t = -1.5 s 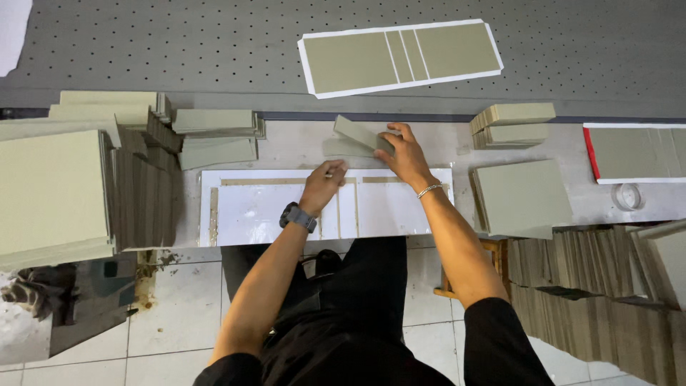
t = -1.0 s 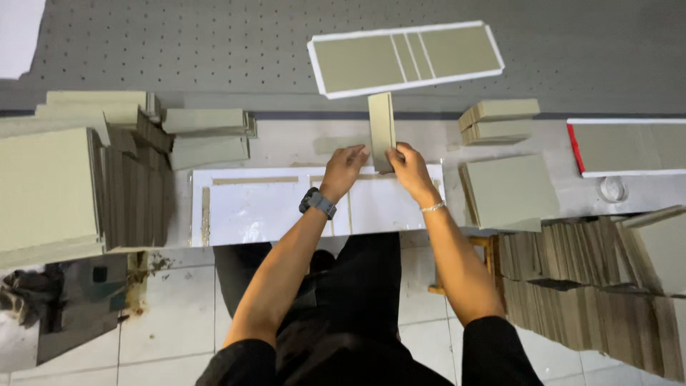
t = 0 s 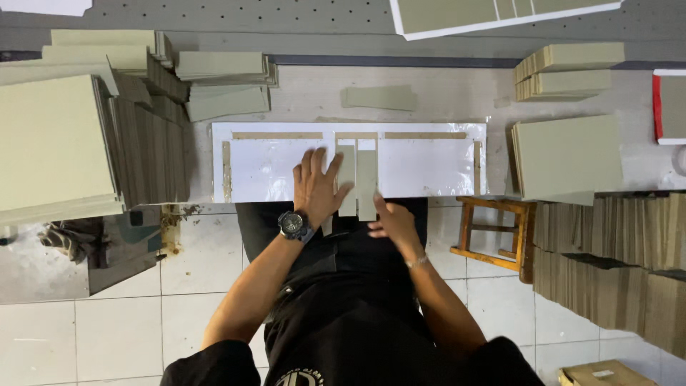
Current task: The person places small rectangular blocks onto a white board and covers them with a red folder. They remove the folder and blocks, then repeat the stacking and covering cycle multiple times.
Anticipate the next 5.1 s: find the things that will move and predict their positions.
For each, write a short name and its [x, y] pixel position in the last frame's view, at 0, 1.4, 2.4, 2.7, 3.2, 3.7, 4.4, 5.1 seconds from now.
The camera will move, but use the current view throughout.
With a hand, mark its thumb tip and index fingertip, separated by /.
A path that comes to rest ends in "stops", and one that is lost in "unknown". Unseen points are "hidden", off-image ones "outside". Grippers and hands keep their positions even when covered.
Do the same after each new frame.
narrow grey cardboard strip: [367, 184] [371, 168] stops
large grey cardboard panel: [569, 157] [569, 157] outside [644, 257] [444, 188] [430, 171] stops
large grey cardboard panel: hidden hidden [633, 156] [670, 169] [358, 141] [285, 185] [281, 176] [284, 169]
left hand: [351, 186]/[339, 160] [472, 179]/[479, 136] [541, 198]/[557, 173] [564, 162]/[582, 157] [299, 173]/[332, 166] [259, 220]/[284, 210] [267, 210]/[290, 199] [304, 204]/[298, 182]
right hand: [373, 196]/[378, 207] [529, 185]/[567, 163] [638, 262]/[654, 263] [596, 279]/[600, 286] [439, 219]/[441, 218] [426, 193]/[432, 200] [351, 189]/[359, 164] [379, 158]/[387, 131]

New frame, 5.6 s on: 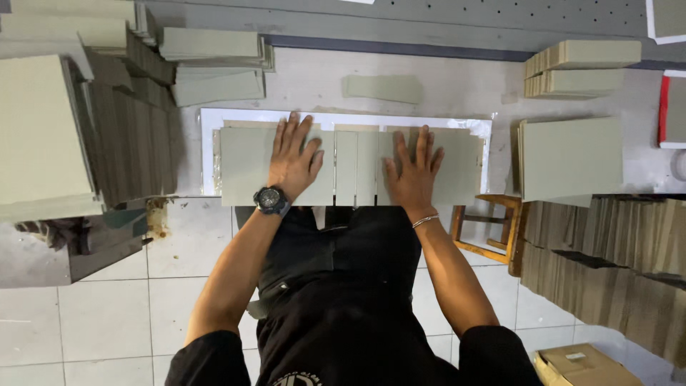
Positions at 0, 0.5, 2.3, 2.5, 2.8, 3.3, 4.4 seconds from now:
large grey cardboard panel: [278, 166] [233, 162] stops
red cover sheet with white back: outside outside [475, 106] [379, 165] [349, 172] [350, 169] [353, 166]
left hand: [323, 148]/[320, 138] [318, 146]/[316, 139] [301, 116]/[276, 109] [236, 157]/[224, 142] [223, 152]/[221, 129] stops
right hand: [387, 157]/[398, 132] [360, 56]/[383, 11] unknown

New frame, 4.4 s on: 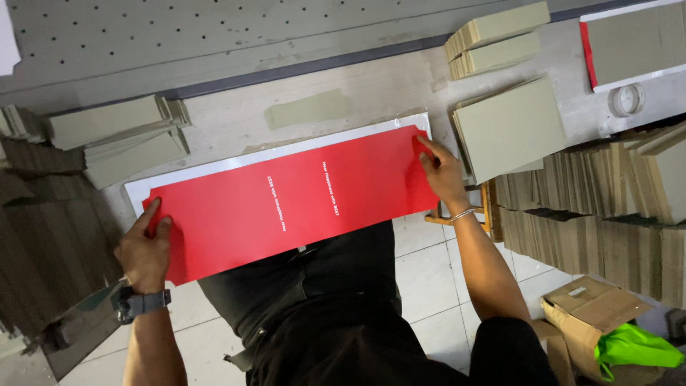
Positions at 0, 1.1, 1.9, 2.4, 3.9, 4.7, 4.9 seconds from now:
red cover sheet with white back: [303, 196] [294, 206] [294, 211] [296, 214] outside stops
narrow grey cardboard strip: hidden hidden hidden hidden hidden [288, 116] [287, 131]
left hand: [165, 218]/[157, 200] [173, 212]/[157, 196] [173, 215]/[159, 200] [245, 264]/[216, 225] [256, 120]/[249, 106] [302, 137]/[307, 132] [298, 129]/[302, 133]
right hand: [423, 154]/[418, 136] [254, 205]/[262, 167] [265, 197]/[277, 160] [385, 219]/[395, 180] [325, 112]/[316, 86] [313, 138]/[321, 113] [316, 137]/[325, 127]

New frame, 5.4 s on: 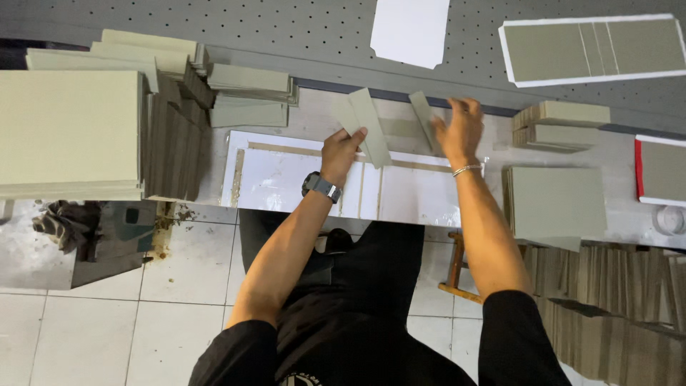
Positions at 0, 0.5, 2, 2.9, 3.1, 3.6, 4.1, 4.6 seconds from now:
narrow grey cardboard strip: [349, 120] [339, 187] [353, 191] stops
narrow grey cardboard strip: [370, 128] [386, 195] [375, 192] stops
narrow grey cardboard strip: [426, 120] [439, 123] [474, 120] [456, 123] stops
large grey cardboard panel: [557, 203] [557, 203] [557, 203] [557, 203] [557, 203] [564, 213] [633, 316] [563, 263]
large grey cardboard panel: hidden hidden hidden hidden hidden hidden [560, 197] [495, 131]
left hand: [364, 131]/[362, 136] [340, 180]/[330, 192] [354, 201]/[354, 167] [432, 207]/[444, 175] [487, 219]/[504, 191] [537, 180]/[556, 165] [532, 237]/[547, 212] [441, 148]/[502, 139]
right hand: [435, 119]/[449, 102] [390, 206]/[388, 212] [450, 130]/[469, 120] [502, 193]/[534, 177] [564, 225]/[599, 210] [561, 259]/[567, 235] [609, 338]/[623, 338] [537, 284]/[560, 285]

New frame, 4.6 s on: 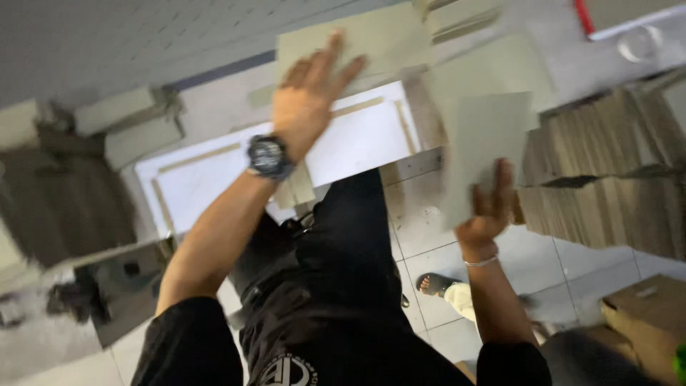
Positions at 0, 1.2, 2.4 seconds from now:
large grey cardboard panel: [486, 159] [347, 144] [343, 149]
large grey cardboard panel: [352, 51] [205, 198] [210, 193]
left hand: [312, 95]/[359, 56] [212, 236]/[226, 219] [265, 190]/[250, 159]
right hand: [464, 192]/[477, 187] [349, 191]/[318, 168] [269, 171]/[265, 144]

